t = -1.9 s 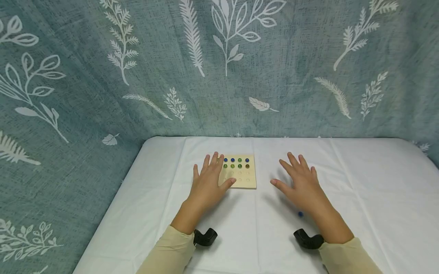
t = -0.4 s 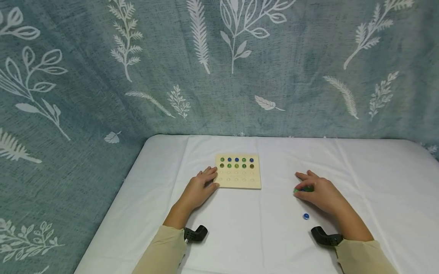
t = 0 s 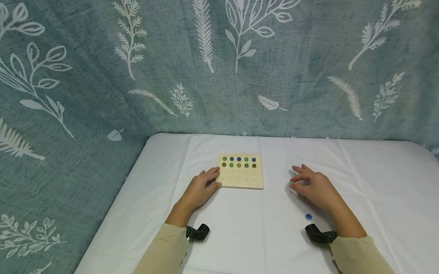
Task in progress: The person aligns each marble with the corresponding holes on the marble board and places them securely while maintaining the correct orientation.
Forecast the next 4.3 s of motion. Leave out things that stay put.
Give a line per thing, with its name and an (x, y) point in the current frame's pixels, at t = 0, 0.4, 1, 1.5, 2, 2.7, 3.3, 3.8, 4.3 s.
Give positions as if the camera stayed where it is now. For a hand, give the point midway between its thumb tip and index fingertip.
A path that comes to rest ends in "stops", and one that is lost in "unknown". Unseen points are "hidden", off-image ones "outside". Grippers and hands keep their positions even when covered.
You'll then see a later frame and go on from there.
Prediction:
green glass marble: (291, 183) (259, 168) (254, 172) stops
right hand: (291, 182) (264, 167) (258, 171) (258, 171) (260, 169) (309, 165) (309, 183) (308, 185) (307, 186)

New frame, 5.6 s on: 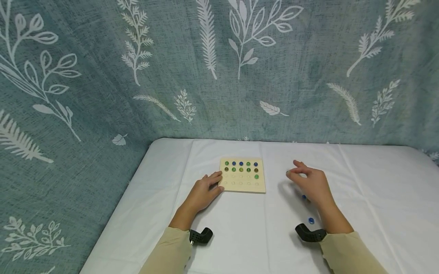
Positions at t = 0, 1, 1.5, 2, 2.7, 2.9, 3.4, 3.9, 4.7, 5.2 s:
dark green glass marble: (288, 173) (249, 175) stops
blue glass marble: (305, 197) (305, 197) (305, 197) (305, 197) (305, 197) (305, 197) (305, 197) (303, 198) (301, 198) (284, 179)
right hand: (290, 171) (254, 174) (252, 175) (252, 175) (280, 168) (295, 171) (304, 190) (304, 196) (302, 195) (286, 177)

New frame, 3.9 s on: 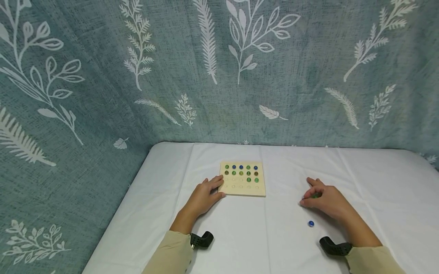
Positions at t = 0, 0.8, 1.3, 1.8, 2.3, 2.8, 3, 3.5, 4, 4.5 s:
blue glass marble: (303, 200) (301, 200) (284, 182) (260, 181) (257, 186) stops
right hand: (303, 198) (302, 197) (286, 180) (264, 179) (259, 184) (259, 185) unknown

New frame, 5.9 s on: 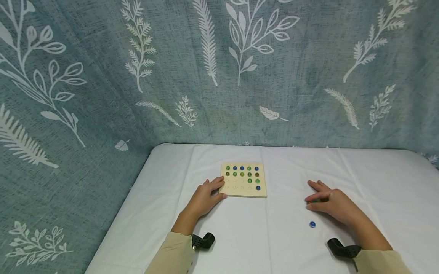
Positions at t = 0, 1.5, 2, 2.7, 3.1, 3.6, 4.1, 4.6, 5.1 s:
amber glass marble: (308, 203) (243, 178) stops
right hand: (307, 201) (247, 175) (244, 179) (248, 176) (276, 171) (312, 183) (320, 193) stops

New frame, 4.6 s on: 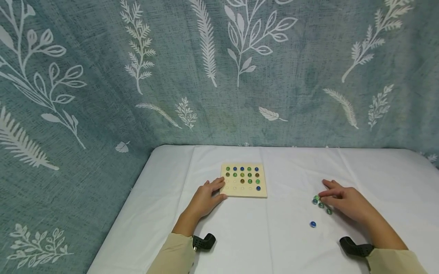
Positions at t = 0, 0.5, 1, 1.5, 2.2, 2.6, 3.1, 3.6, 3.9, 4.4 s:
red glass marble: (322, 198) (322, 197) (309, 181) (260, 173) (234, 181) stops
right hand: (319, 195) (319, 195) (307, 179) (263, 172) (237, 181) (237, 180) (261, 170) (304, 176) (315, 187) (318, 195)

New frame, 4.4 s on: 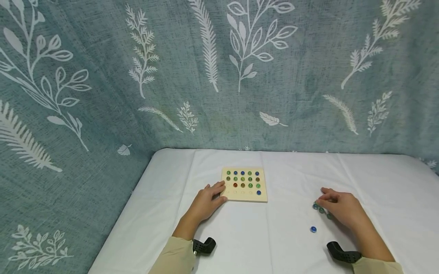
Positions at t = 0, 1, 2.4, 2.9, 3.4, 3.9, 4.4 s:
light green glass marble: (316, 202) (313, 202) (231, 182) (227, 184) stops
right hand: (318, 199) (313, 199) (234, 182) (231, 183) (234, 180) (268, 172) (316, 188)

